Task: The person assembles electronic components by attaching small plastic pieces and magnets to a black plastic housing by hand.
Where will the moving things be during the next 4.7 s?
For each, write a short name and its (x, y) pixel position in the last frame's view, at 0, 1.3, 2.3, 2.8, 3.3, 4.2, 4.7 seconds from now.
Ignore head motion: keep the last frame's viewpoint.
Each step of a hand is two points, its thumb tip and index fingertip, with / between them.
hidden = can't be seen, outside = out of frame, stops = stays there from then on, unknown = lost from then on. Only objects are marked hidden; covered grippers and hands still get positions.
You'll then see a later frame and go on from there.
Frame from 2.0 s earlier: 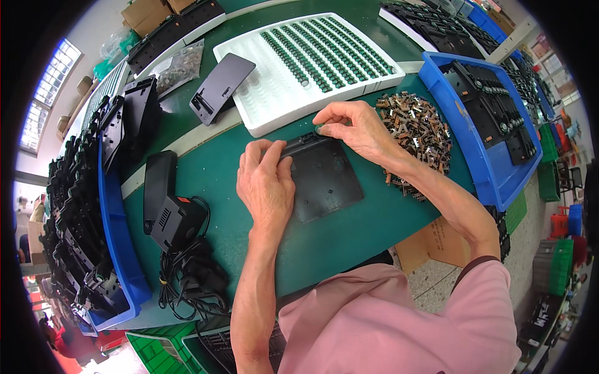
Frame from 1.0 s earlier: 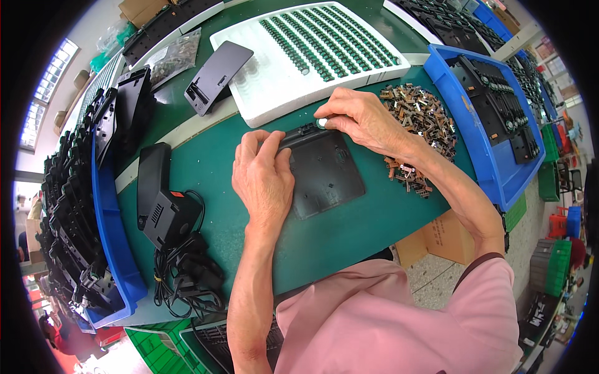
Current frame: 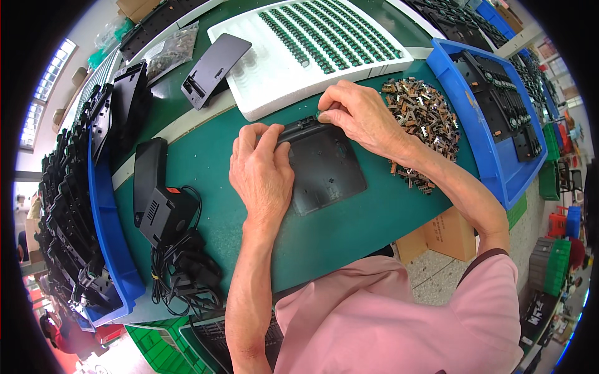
small copper-coloured metal clip: hidden hidden hidden (367, 111) (355, 133) (349, 144) (353, 141)
right hand: (322, 118)/(326, 111) (355, 86)/(349, 79) (395, 105)/(396, 104) (369, 109)/(363, 110) (361, 138)/(350, 130) (355, 150)/(351, 140) (356, 147)/(349, 138)

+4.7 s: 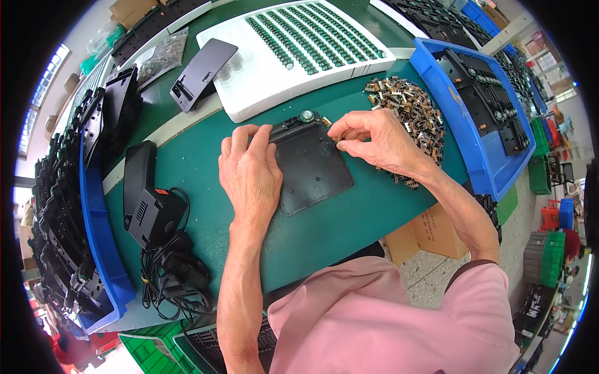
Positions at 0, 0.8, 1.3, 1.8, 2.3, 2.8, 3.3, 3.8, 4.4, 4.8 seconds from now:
right hand: (341, 145)/(334, 136) (350, 141)/(340, 133) (349, 144)/(338, 132) (340, 147)/(327, 136) (332, 153)/(322, 141) (335, 154)/(324, 142) (336, 156)/(325, 143) (337, 155)/(327, 141) (337, 157)/(326, 143) (339, 156)/(330, 139)

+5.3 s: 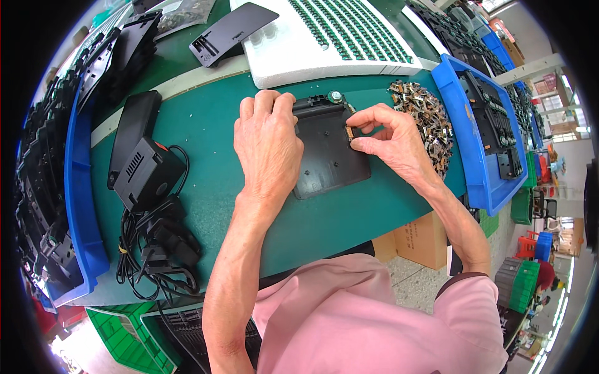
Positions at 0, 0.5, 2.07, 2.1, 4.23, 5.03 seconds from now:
black plastic housing plate: (329, 147) (323, 144) (507, 163) (507, 163) (506, 162) hidden
small round green and silver component: (335, 96) (332, 89) (523, 171) (522, 171) (517, 173) hidden
small copper-coloured metal clip: (350, 133) (345, 128) (513, 175) (512, 175) hidden hidden
left hand: (287, 119)/(288, 103) (278, 117)/(282, 96) (270, 126)/(266, 95) (271, 127)/(267, 96) (285, 140)/(286, 108) (317, 159)/(326, 131)
right hand: (355, 145)/(351, 126) (361, 158)/(353, 120) (509, 177)/(512, 176) (509, 176)/(512, 176) (493, 172)/(492, 168) (423, 108)/(418, 99)

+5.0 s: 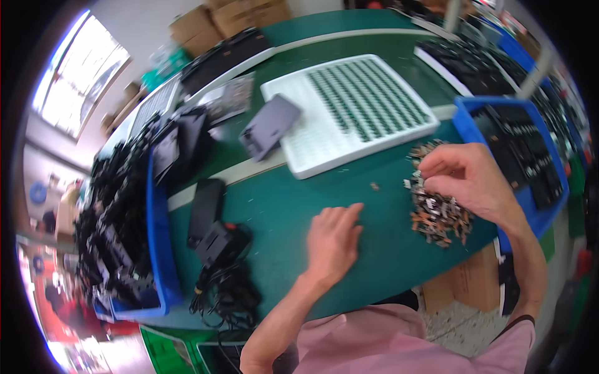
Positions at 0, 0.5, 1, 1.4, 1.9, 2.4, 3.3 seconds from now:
black plastic housing plate: (270, 127) (270, 127) (285, 121) (278, 121) (339, 181) (349, 244) (349, 237)
left hand: (355, 230)/(359, 208) (368, 228)/(373, 206) (367, 225)/(371, 205) (361, 220)/(364, 202) (288, 191)/(293, 181) (335, 214)/(329, 193) (337, 217)/(336, 198)
right hand: (431, 181)/(428, 171) (240, 113)/(237, 98) (290, 101)/(289, 83) (295, 101)/(294, 92) (401, 198)/(388, 182) (374, 285)/(366, 278) (388, 157)/(384, 153)

